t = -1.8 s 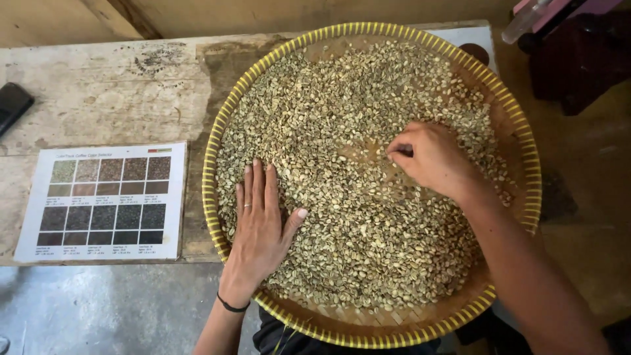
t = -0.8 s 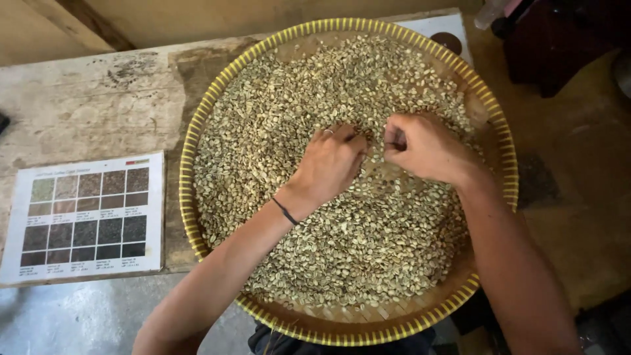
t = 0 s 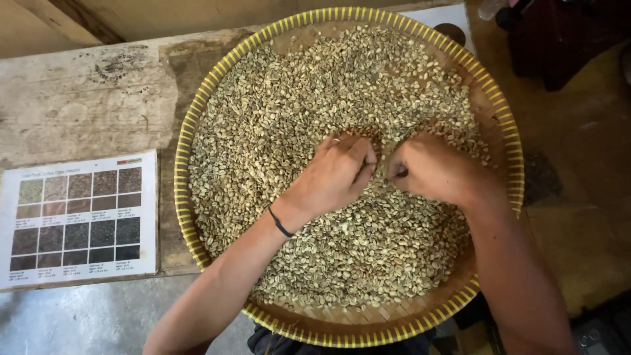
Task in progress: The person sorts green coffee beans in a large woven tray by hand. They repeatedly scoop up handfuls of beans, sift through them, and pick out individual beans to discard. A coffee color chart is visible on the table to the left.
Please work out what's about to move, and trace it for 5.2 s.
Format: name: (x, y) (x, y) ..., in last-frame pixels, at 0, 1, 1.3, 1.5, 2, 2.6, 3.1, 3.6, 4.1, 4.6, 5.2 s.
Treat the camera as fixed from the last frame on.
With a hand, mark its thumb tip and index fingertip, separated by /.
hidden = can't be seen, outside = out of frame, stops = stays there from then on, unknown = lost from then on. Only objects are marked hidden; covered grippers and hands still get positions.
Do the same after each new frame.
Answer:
first small bunch of defective coffee beans: hidden hidden hidden hidden (353, 147) (347, 156) (343, 152) (334, 146) (335, 151) (333, 147) (325, 144)
left hand: (369, 172)/(366, 169) (387, 187)/(395, 187) (385, 188)/(387, 182) (389, 173)/(393, 172) (369, 143)/(376, 135) (349, 139)/(369, 143) (347, 139)/(366, 140) (338, 131)/(353, 125) (342, 140)/(357, 129) (337, 124)/(360, 123) (289, 103)/(297, 113)
right hand: (393, 181)/(393, 181) (406, 151)/(405, 151) (407, 148)/(409, 147) (408, 154)/(411, 155) (373, 134)/(376, 133) (365, 152)/(355, 150) (417, 137)/(405, 129) (406, 159)/(411, 157) (392, 148)/(393, 143) (367, 136)/(357, 129) (375, 172)/(381, 175)

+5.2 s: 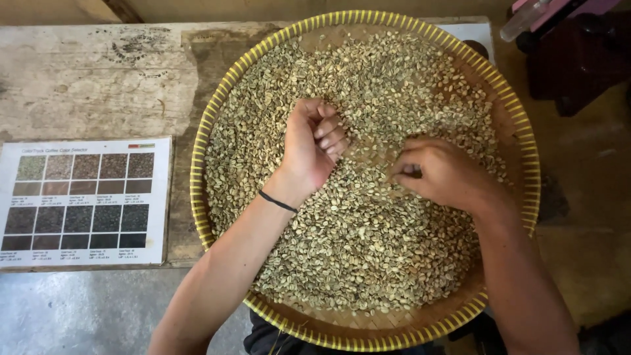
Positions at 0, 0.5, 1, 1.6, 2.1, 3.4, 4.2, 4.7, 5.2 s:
first small bunch of defective coffee beans: (350, 146) (344, 143) hidden hidden hidden hidden hidden (318, 124) (365, 148)
left hand: (320, 102)/(327, 113) (344, 111)/(364, 120) (300, 87)/(290, 115) (282, 86)/(276, 112) (356, 120)/(360, 128) (376, 137)/(386, 128) (301, 101)/(304, 109) (314, 103)/(322, 107) (363, 118)/(373, 127)
right hand: (399, 178)/(403, 182) (392, 157)/(392, 150) (361, 155)/(353, 148) (344, 159)/(340, 162) (367, 135)/(359, 135) (385, 139)/(374, 136) (382, 157)/(376, 150) (398, 132)/(391, 125) (389, 113)/(365, 129)

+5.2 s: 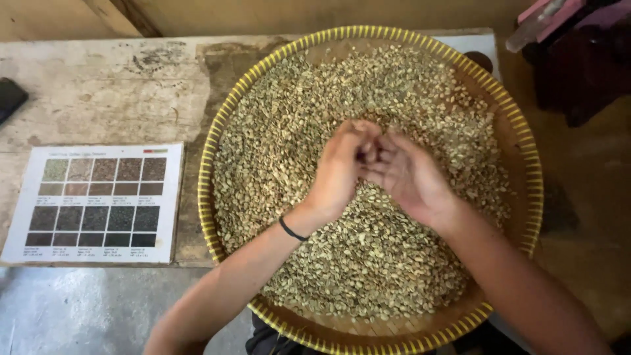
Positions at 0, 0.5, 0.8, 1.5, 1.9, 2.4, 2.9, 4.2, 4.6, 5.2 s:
left hand: (364, 126)/(374, 135) (459, 186)/(445, 117) (443, 136)/(478, 112) (434, 197)/(462, 179) (403, 214)/(429, 196) (285, 181)/(294, 150) (252, 190)/(254, 140) (315, 180)/(322, 173) (321, 153)/(323, 149) (314, 147)/(321, 147)
right hand: (390, 122)/(366, 137) (426, 122)/(385, 127) (413, 123)/(393, 130) outside outside/(624, 165) (408, 282)/(379, 267) (300, 192)/(284, 151) (401, 130)/(392, 123) (410, 130)/(401, 123) (403, 151)/(401, 143)

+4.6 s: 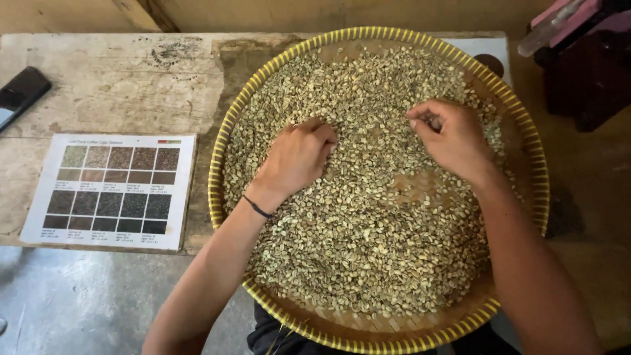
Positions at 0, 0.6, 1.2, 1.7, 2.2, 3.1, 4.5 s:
left hand: (330, 149)/(332, 146) (324, 143)/(331, 143) (328, 156)/(332, 154) (330, 150)/(332, 148) (330, 139)/(335, 135) (343, 148)/(349, 147) (325, 174)/(323, 171)
right hand: (419, 129)/(410, 122) (411, 150)/(409, 143) (367, 145)/(362, 140) (364, 152)/(366, 145) (386, 135)/(380, 132) (357, 148)/(347, 139) (360, 149)/(353, 147)

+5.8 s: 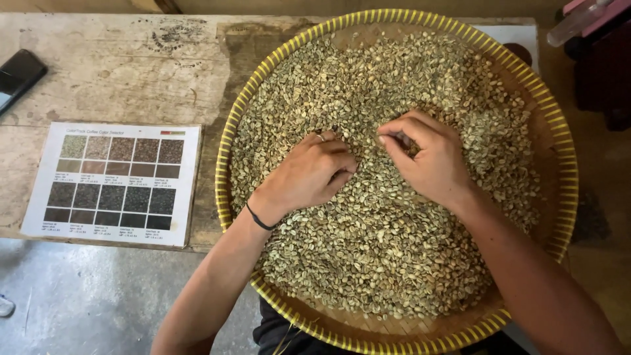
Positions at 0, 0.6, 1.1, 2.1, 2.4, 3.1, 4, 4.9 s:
second small bunch of defective coffee beans: hidden hidden (292, 129) hidden hidden hidden hidden (358, 150)
left hand: (351, 180)/(351, 178) (324, 128)/(330, 127) (328, 124)/(324, 124) (309, 135)/(313, 135) (320, 163)/(322, 164) (340, 178)/(341, 177) (350, 156)/(350, 153) (359, 127)/(381, 125)
right hand: (387, 136)/(381, 133) (409, 137)/(403, 136) (414, 142)/(410, 138) (410, 140)/(404, 136) (407, 143)/(403, 137) (405, 146)/(398, 145) (400, 145)/(396, 142) (417, 123)/(407, 120)

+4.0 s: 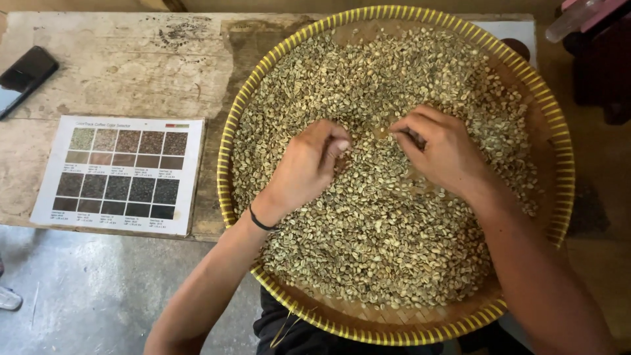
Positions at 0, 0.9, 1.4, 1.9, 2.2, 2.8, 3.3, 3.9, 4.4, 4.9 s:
second small bunch of defective coffee beans: hidden (357, 141) (365, 139) (337, 133) (320, 123) (311, 114) (308, 113) (305, 112) (309, 113) (317, 115)
left hand: (348, 146)/(349, 143) (357, 118)/(380, 116) (347, 112)/(382, 121) (341, 110)/(366, 110) (316, 107)/(336, 100) (301, 95)/(328, 90) (298, 95)/(323, 89) (292, 92)/(323, 85) (295, 93)/(327, 87) (296, 89)/(337, 90)
right hand: (398, 136)/(394, 134) (414, 114)/(405, 110) (389, 133)/(378, 130) (404, 121)/(392, 119) (399, 124)/(387, 123) (342, 163)/(337, 157) (334, 167)/(338, 160) (350, 153)/(345, 146) (336, 164)/(337, 158) (350, 153)/(343, 146)

